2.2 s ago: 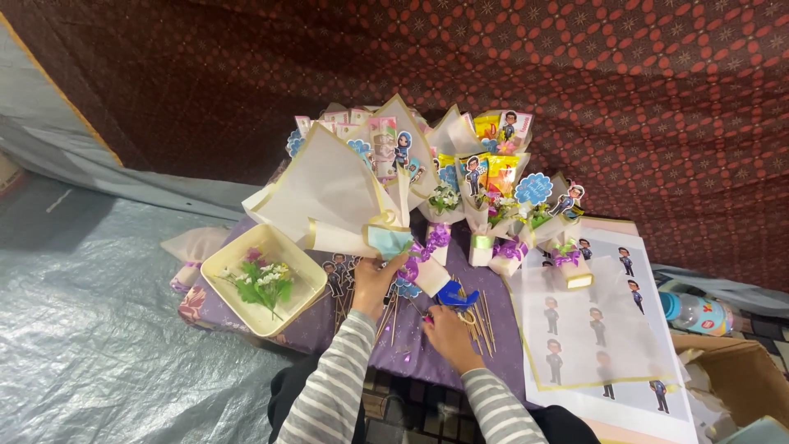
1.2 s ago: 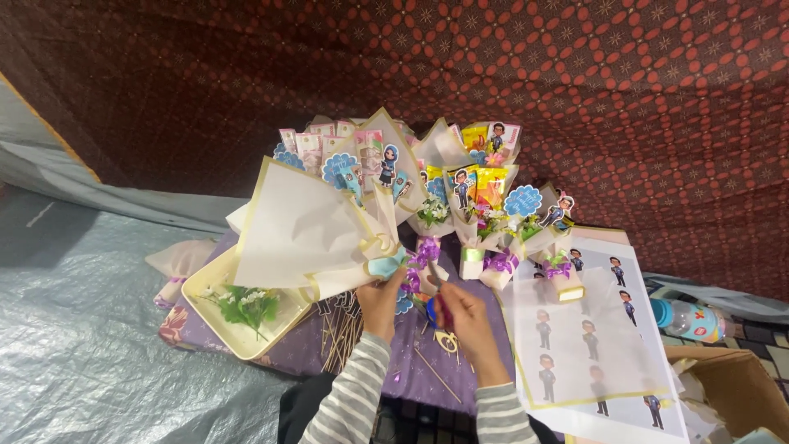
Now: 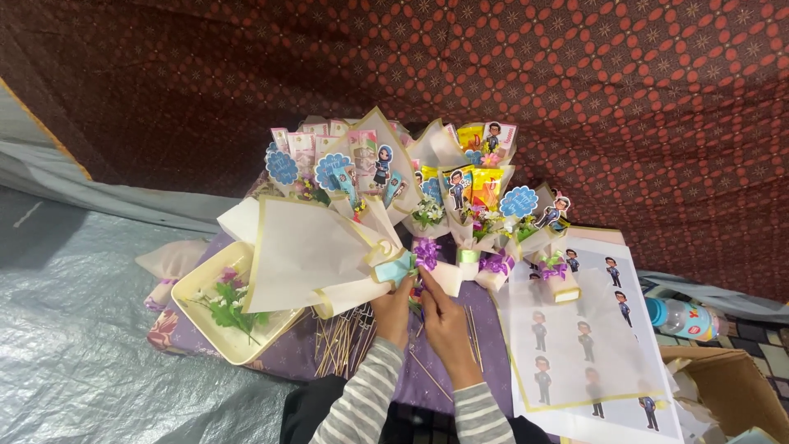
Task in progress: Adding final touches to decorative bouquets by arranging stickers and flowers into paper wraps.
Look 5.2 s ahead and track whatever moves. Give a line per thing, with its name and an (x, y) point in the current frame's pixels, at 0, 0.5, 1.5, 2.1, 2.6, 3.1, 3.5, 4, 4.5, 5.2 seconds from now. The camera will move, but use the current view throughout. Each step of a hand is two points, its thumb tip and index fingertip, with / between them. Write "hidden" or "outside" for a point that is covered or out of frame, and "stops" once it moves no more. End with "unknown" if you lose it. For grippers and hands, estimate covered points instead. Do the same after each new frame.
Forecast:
white gold-edged paper bouquet wrap: (343, 257) (345, 250) (345, 249) (350, 226) (394, 228) (402, 234) (405, 235) (400, 234) (396, 233) (376, 221)
left hand: (420, 275)/(391, 256) (415, 275)/(398, 260) (422, 273)/(395, 255) (413, 274)/(395, 257) (425, 292)/(409, 275) (430, 300)/(417, 282) (429, 307)/(419, 285) (427, 303)/(415, 282) (425, 296)/(412, 283) (407, 294)/(389, 278)
right hand: (423, 294)/(418, 265) (433, 294)/(432, 270) (424, 297)/(420, 266) (455, 299)/(464, 285) (451, 290)/(458, 266) (424, 295)/(444, 269) (423, 297)/(453, 270) (422, 301)/(451, 266) (426, 297)/(452, 268) (463, 282)/(469, 272)

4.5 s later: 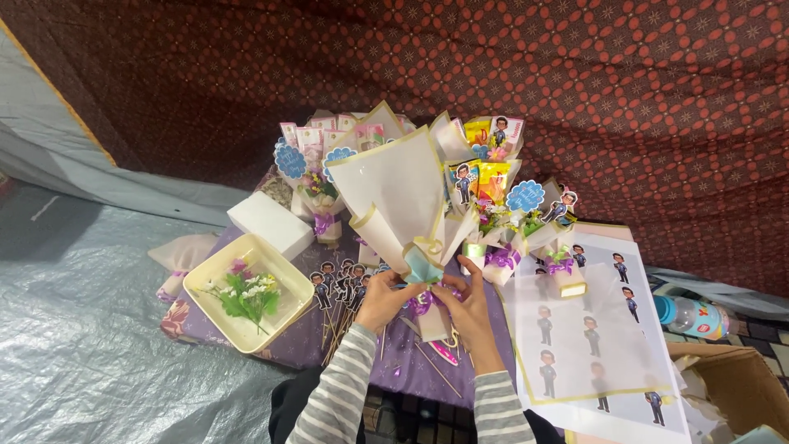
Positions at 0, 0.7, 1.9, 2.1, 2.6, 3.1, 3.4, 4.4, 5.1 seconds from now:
white gold-edged paper bouquet wrap: (404, 224) (384, 213) (370, 227) (379, 229) (403, 236) (413, 250) (402, 238) (419, 239) (398, 230)
blue tape dispenser: (449, 307) (449, 307) (455, 291) (462, 318) (487, 345) (491, 352) (507, 354) (487, 299) hidden
left hand: (433, 287)/(420, 274) (415, 285)/(397, 269) (390, 296)/(390, 272) (401, 308)/(403, 285) (402, 326)/(404, 290) (399, 326)/(402, 292) (418, 319)/(420, 280) (443, 301)/(435, 281) (443, 291)/(424, 276)
right hand: (434, 288)/(460, 260) (471, 274)/(476, 265) (458, 302)/(453, 288) (443, 309)/(437, 295) (463, 298)/(455, 292) (467, 310)/(462, 312) (474, 309)/(477, 315) (469, 295)/(494, 284) (443, 312)/(443, 307)

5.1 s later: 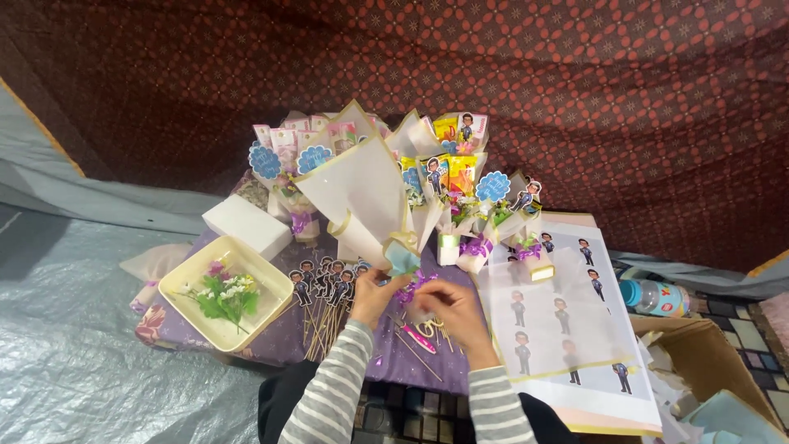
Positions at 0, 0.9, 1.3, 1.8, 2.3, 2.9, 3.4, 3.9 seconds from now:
white gold-edged paper bouquet wrap: (372, 222) (375, 221) (376, 222) (377, 222) (363, 216) (376, 219) (395, 227) (419, 237)
left hand: (418, 277)/(399, 266) (413, 279)/(396, 266) (414, 282)/(399, 266) (418, 285)/(400, 264) (412, 275)/(399, 264) (414, 277)/(397, 259) (419, 293)/(403, 262) (413, 300)/(405, 271)
right hand: (418, 296)/(417, 292) (414, 279)/(431, 265) (416, 277)/(432, 265) (418, 281)/(438, 267) (407, 281)/(438, 267) (407, 284)/(439, 256) (418, 293)/(438, 261) (432, 294)/(443, 260)

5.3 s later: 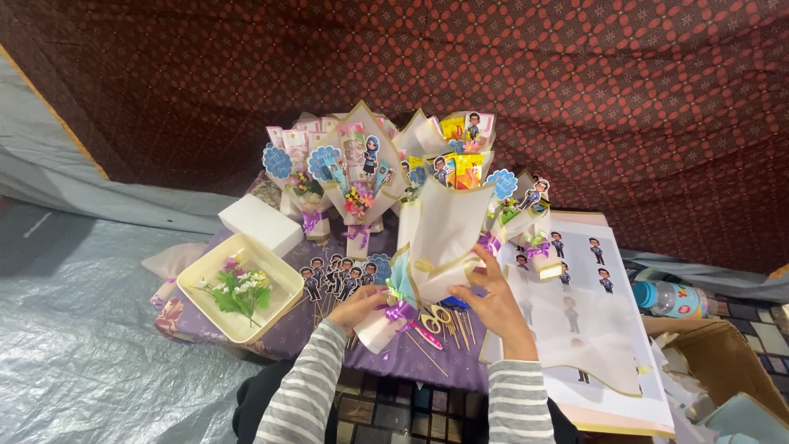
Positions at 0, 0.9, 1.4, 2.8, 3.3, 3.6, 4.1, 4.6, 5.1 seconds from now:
white gold-edged paper bouquet wrap: (432, 261) (345, 227) (392, 228) (425, 228) (412, 242) (405, 251) (424, 276) (433, 281) (447, 276)
left hand: (389, 300)/(392, 300) (359, 297)/(352, 276) (403, 301)/(394, 280) (430, 295)/(421, 273) (421, 317)/(413, 294) (402, 311)/(406, 301) (394, 319)/(387, 315) (397, 323)/(389, 317) (414, 319)/(422, 321)
right hand: (450, 293)/(458, 286) (429, 338)/(436, 326) (421, 336)/(427, 312) (420, 294)/(431, 277) (416, 312)/(422, 294) (415, 324)/(429, 288) (444, 314)/(470, 284) (452, 317)/(467, 286) (466, 299)/(479, 260)

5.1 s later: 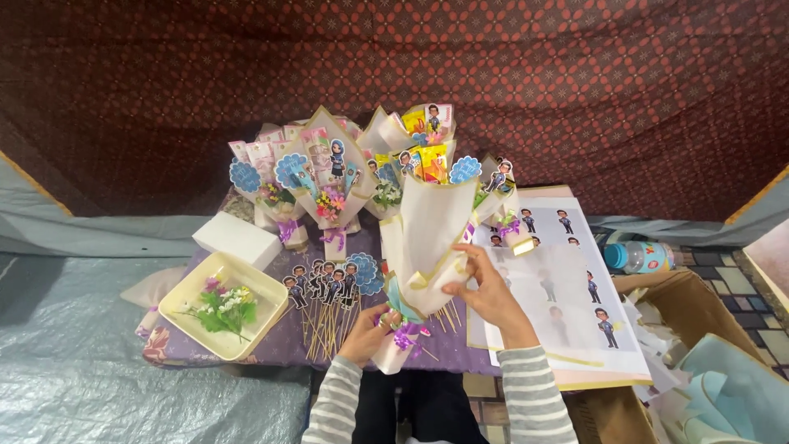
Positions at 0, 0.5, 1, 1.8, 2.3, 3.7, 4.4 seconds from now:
white gold-edged paper bouquet wrap: (424, 269) (417, 264) (412, 264) (398, 268) (400, 269) (405, 294) (411, 267)
left hand: (399, 314)/(407, 314) (399, 314)/(407, 308) (402, 326)/(405, 308) (402, 326)/(403, 313) (402, 326)/(400, 315) (395, 338)/(384, 306) (401, 330)/(395, 312)
right hand: (443, 288)/(451, 250) (446, 306)/(467, 280) (444, 288)/(463, 263) (416, 330)/(424, 308) (414, 329)/(425, 303) (469, 298)/(471, 295) (406, 299)/(404, 296)

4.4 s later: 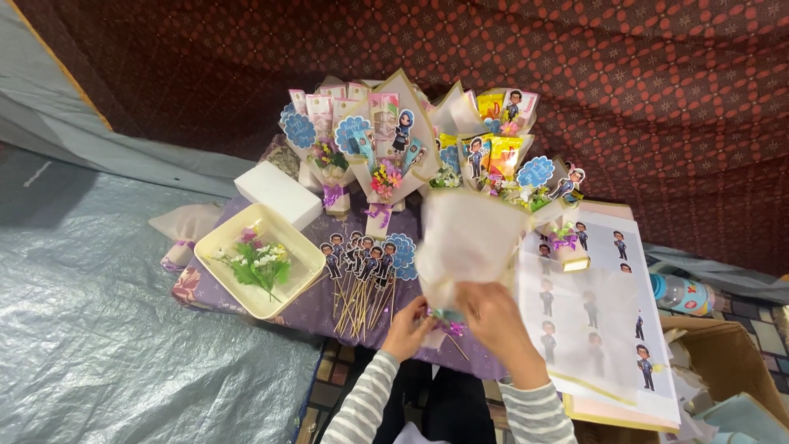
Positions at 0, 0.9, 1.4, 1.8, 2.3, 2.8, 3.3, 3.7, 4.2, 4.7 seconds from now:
white gold-edged paper bouquet wrap: (462, 261) (428, 251) stops
white artificial flower sprig: (260, 265) (260, 265) (256, 258) (262, 244) (404, 263) (457, 256) (494, 278) (530, 301) (543, 302) (538, 299)
purple artificial flower sprig: (250, 239) (250, 239) (250, 239) (250, 239) (250, 239) (268, 250) (386, 248) (482, 283) (498, 294) (503, 296)
left hand: (436, 322)/(433, 301) (370, 276)/(363, 265) (272, 292)/(253, 264) (280, 270)/(265, 264) (406, 300)/(401, 281) (297, 262)/(271, 261) (381, 278)/(379, 267) (468, 315)/(464, 307) (485, 321)/(480, 310) (483, 326)/(484, 318)
right hand: (457, 296)/(454, 292) (427, 309)/(433, 298) (431, 304)/(441, 295) (472, 287)/(477, 279) (387, 285)/(395, 288) (432, 278)/(436, 281) (463, 290)/(465, 302) (485, 311)/(485, 322) (502, 322)/(500, 318) (489, 317)/(492, 326)

